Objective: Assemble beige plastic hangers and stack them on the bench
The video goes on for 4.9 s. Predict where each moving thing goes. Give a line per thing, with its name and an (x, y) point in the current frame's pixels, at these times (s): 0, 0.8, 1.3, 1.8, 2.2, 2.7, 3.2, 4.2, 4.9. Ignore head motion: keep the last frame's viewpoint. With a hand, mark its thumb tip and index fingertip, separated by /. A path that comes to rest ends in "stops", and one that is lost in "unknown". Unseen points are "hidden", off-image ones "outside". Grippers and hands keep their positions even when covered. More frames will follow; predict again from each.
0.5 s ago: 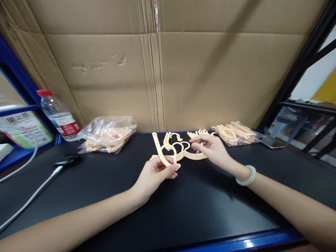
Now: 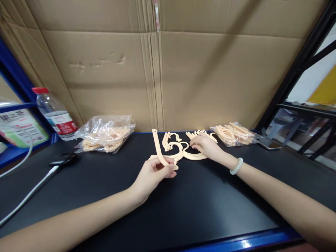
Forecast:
beige plastic hanger arm: (160, 153) (160, 155) (159, 155) (159, 156) (160, 157) (159, 157) (158, 154) (167, 164) (167, 164)
beige plastic hanger hook: (178, 148) (176, 151) (174, 152) (169, 155) (169, 161) (168, 156) (168, 147) (180, 147) (180, 146)
beige plastic hanger arm: (191, 138) (192, 146) (188, 139) (188, 147) (187, 151) (183, 154) (196, 151) (195, 162) (195, 161)
left hand: (178, 165)/(176, 164) (178, 168)/(175, 166) (178, 169)/(175, 168) (178, 171)/(175, 170) (179, 174)/(176, 173) (178, 170)/(172, 169) (176, 163)/(173, 162) (155, 163)/(154, 165) (155, 164)/(155, 167)
right hand: (193, 144)/(189, 146) (193, 144)/(195, 144) (186, 157)/(186, 149) (182, 164)/(180, 160) (180, 167)/(178, 163) (178, 171)/(177, 168) (182, 163)/(187, 155) (205, 162)/(208, 159) (204, 161)/(208, 159)

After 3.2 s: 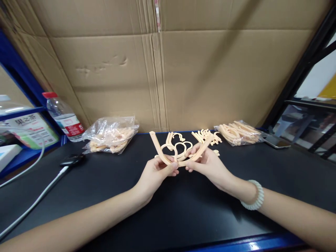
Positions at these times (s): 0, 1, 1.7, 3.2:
beige plastic hanger arm: (162, 154) (171, 164) (172, 164) (174, 163)
beige plastic hanger hook: (172, 148) (184, 147) stops
beige plastic hanger arm: (200, 151) (199, 162) (199, 161) (197, 160)
left hand: (181, 164)/(177, 162) (159, 163)/(158, 165) (159, 164)/(159, 167) (164, 163)/(166, 164)
right hand: (186, 163)/(191, 155) (209, 162)/(213, 159) (208, 161)/(212, 159) (201, 157)/(201, 158)

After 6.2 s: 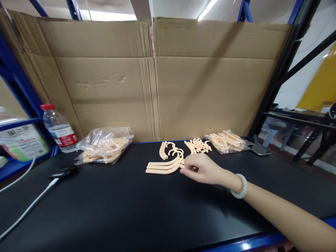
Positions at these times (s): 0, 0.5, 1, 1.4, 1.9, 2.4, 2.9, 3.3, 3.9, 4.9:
beige plastic hanger arm: (161, 150) (162, 150) (157, 151) (154, 151) (153, 157) (156, 164) (158, 166) (159, 167) (157, 166) (155, 165)
beige plastic hanger hook: (169, 143) (173, 141) (175, 140) (178, 134) (188, 140) (182, 155) (178, 157) (178, 157) (181, 160) (180, 163)
right hand: (183, 170)/(193, 174) (173, 143)/(177, 143) (173, 138)/(175, 138) (180, 133)/(181, 138) (179, 152)/(183, 152) (175, 165)/(175, 168) (174, 167)/(175, 170) (173, 167)/(177, 169) (173, 169)/(176, 169) (170, 173)/(173, 173)

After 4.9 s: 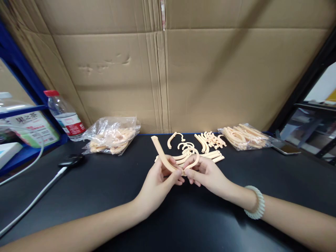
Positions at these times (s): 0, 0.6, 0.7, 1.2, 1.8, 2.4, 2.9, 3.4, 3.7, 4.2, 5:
beige plastic hanger arm: (164, 160) (160, 160) (160, 159) (160, 159) (158, 162) (159, 166) (159, 167) (159, 167) (159, 166) (158, 160) (171, 167)
beige plastic hanger hook: (194, 159) (186, 156) (187, 155) (187, 156) (181, 154) (173, 165) (172, 165) (173, 168) (174, 165) (179, 150) (190, 148)
beige plastic hanger arm: (202, 142) (201, 140) (201, 140) (204, 140) (200, 135) (203, 150) (197, 155) (195, 159) (198, 162) (204, 155) (209, 165)
left hand: (183, 168)/(175, 164) (185, 170)/(181, 169) (185, 170)/(181, 169) (183, 170)/(181, 168) (184, 173)/(178, 171) (185, 179)/(181, 176) (185, 180)/(182, 179) (186, 183)/(181, 180) (185, 179)/(178, 177) (181, 166)/(175, 166) (163, 167)/(160, 164)
right hand: (183, 171)/(185, 170) (203, 149)/(200, 150) (203, 149)/(200, 152) (207, 135)/(203, 139) (201, 150)/(201, 137) (188, 168)/(186, 161) (187, 174)/(182, 171) (185, 178)/(185, 175) (182, 181)/(185, 176) (187, 171)/(192, 166) (218, 164)/(219, 160)

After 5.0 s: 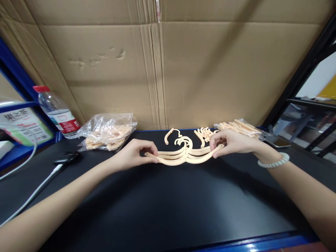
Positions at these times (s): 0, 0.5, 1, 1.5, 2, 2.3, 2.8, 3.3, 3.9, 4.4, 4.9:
beige plastic hanger arm: (167, 162) (169, 166) (172, 165) (176, 164) (174, 162) (175, 162) (171, 161) (171, 161) stops
beige plastic hanger arm: (204, 158) (202, 162) (202, 161) (194, 162) (196, 160) (195, 160) (193, 159) (194, 159) (201, 159) stops
left hand: (159, 162)/(157, 159) (160, 166)/(160, 167) (160, 162)/(161, 164) (167, 169)/(169, 170) (165, 167)/(167, 169) (165, 163)/(171, 163) (161, 158)/(164, 162) (160, 159)/(165, 159) (161, 158)/(165, 159) (161, 158)/(165, 160) (158, 153)/(162, 155)
right hand: (213, 157)/(213, 153) (212, 163)/(213, 159) (214, 159)/(214, 157) (203, 171)/(206, 168) (204, 160)/(200, 154) (201, 157)/(196, 154) (199, 157)/(199, 159) (201, 154)/(197, 156) (204, 143)/(207, 150) (208, 140)/(213, 148) (206, 142)/(207, 146)

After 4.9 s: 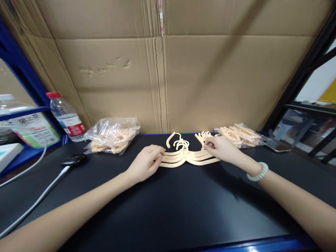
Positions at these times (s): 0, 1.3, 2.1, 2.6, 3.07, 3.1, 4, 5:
beige plastic hanger arm: (169, 139) (163, 130) (163, 165) (164, 167) (166, 169) (166, 169) (167, 161) (158, 162)
beige plastic hanger hook: (180, 135) (187, 123) (190, 152) (190, 154) (190, 157) (190, 157) (189, 160) (182, 155)
left hand: (161, 156)/(164, 158) (164, 136)/(162, 137) (174, 167)/(170, 167) (176, 171)/(172, 172) (177, 173)/(173, 173) (177, 173)/(173, 173) (180, 167)/(175, 161) (180, 168)/(178, 166)
right hand: (206, 146)/(208, 150) (188, 128)/(189, 131) (187, 164)/(182, 165) (186, 163)/(186, 167) (184, 166)/(188, 169) (184, 166)/(188, 169) (182, 168)/(189, 173) (207, 142)/(200, 145)

